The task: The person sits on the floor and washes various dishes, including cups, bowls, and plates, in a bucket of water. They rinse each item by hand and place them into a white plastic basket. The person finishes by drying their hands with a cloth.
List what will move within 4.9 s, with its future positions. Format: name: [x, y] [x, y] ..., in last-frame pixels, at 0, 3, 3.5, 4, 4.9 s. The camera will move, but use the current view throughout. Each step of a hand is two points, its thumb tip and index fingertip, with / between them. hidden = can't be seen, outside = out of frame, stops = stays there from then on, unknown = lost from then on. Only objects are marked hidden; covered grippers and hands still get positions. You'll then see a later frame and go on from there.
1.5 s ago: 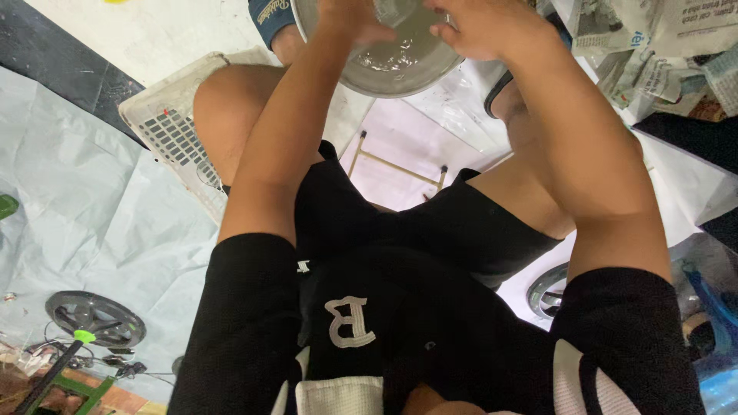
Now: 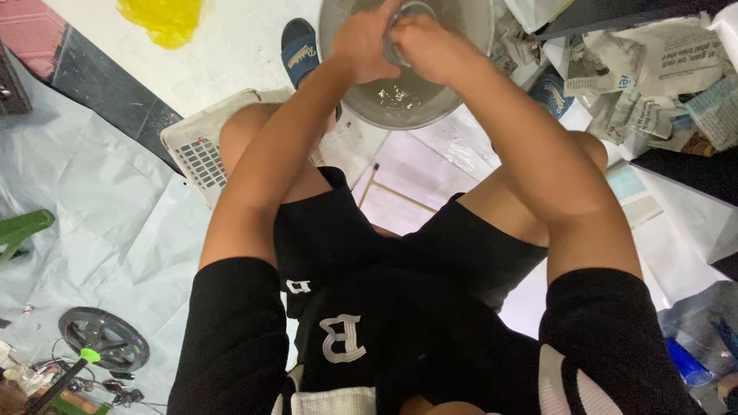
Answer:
clear ribbed drinking glass: [406, 32] hidden [321, 15] [357, 25] [386, 50]
right hand: [407, 49]/[394, 39] [412, 81]/[392, 46] [373, 138]/[357, 97] [362, 153]/[353, 118] [406, 132]/[413, 105]

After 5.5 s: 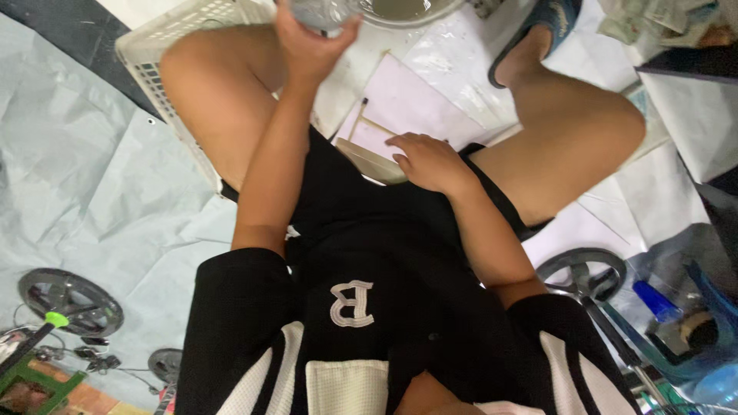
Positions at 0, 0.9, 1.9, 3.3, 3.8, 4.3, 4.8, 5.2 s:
clear ribbed drinking glass: [323, 12] [473, 90] [540, 120] [602, 221] [462, 155] [454, 131] [445, 106] [439, 126]
maroon cloth: [546, 241] [546, 241] [546, 241] [605, 281] [707, 356] [457, 216] [479, 196] [477, 213]
left hand: [358, 24]/outside [465, 133]/[482, 67] [539, 141]/[604, 69] [595, 243]/[616, 195] [458, 167]/[473, 117] [423, 126]/[441, 108] [458, 156]/[455, 115] [448, 144]/[443, 106]
right hand: [398, 159]/[390, 143] [418, 124]/[441, 97] [438, 280]/[443, 274] [567, 267]/[574, 245] [639, 325]/[658, 304] [475, 198]/[472, 187] [459, 184]/[494, 155] [473, 180]/[489, 175]

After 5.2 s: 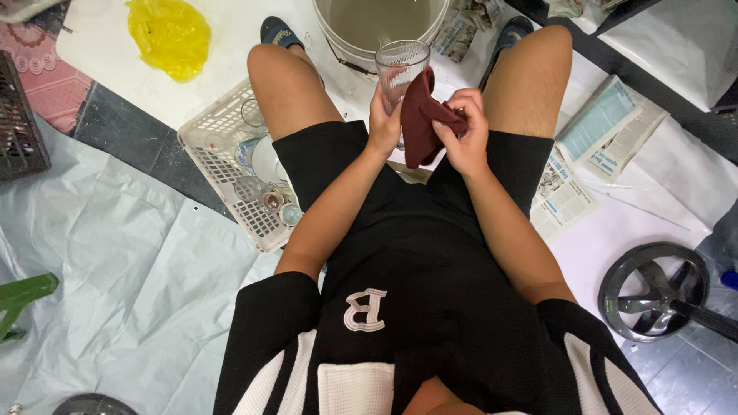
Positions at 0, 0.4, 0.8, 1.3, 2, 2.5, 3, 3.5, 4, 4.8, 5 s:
clear ribbed drinking glass: [400, 83] [400, 88] [411, 89] [433, 125] [438, 122] [429, 97] [415, 114] [422, 79] [427, 85] [434, 120] [443, 126]
maroon cloth: [426, 119] [443, 114] [514, 46] [450, 113] [459, 119] [542, 64] [413, 73] [456, 83] [600, 69] [454, 102] [465, 129]
left hand: [410, 96]/[402, 67] [410, 92]/[397, 67] [430, 106]/[406, 68] [445, 142]/[436, 96] [457, 134]/[446, 90] [450, 123]/[436, 76] [439, 116]/[425, 85] [450, 123]/[432, 76] [449, 112]/[424, 68] [458, 136]/[442, 94] [450, 136]/[456, 97]
right hand: [435, 123]/[446, 113] [442, 122]/[468, 118] [546, 41]/[560, 40] [457, 144]/[436, 132] [470, 143]/[453, 122] [567, 83]/[585, 34] [411, 114]/[427, 63] [523, 96]/[510, 60] [718, 43]/[686, 13] [470, 128]/[464, 121] [466, 145]/[454, 140]

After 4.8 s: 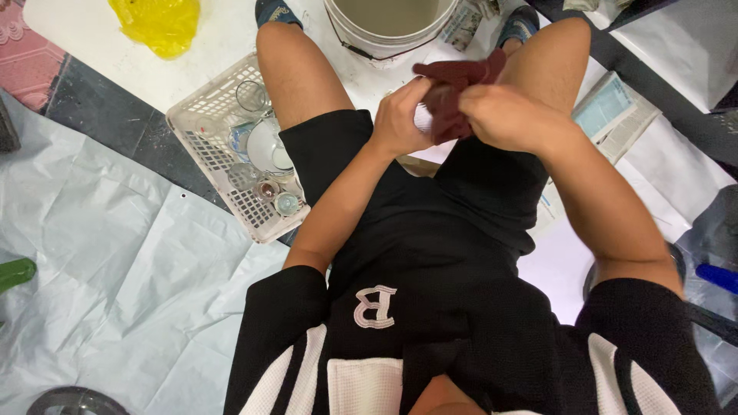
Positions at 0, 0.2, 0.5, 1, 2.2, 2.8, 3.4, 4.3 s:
clear ribbed drinking glass: [432, 110] [441, 116] [446, 119] [451, 129] [434, 135] [439, 117] [418, 77] [410, 82]
maroon cloth: [457, 92] [465, 119] [465, 127] [474, 133] [451, 135] [453, 134] [468, 119] [451, 98]
left hand: [457, 126]/[441, 81] [448, 126]/[456, 86] [447, 128]/[462, 92] [451, 141]/[467, 106] [437, 153]/[454, 111] [432, 114]/[458, 93] [434, 106]/[422, 57] [399, 114]/[425, 66]
right hand: [468, 118]/[461, 111] [461, 135]/[449, 129] [456, 144]/[444, 138] [457, 163]/[448, 156] [447, 166]/[442, 162] [436, 147]/[426, 131] [445, 137]/[457, 89] [409, 125]/[453, 46]

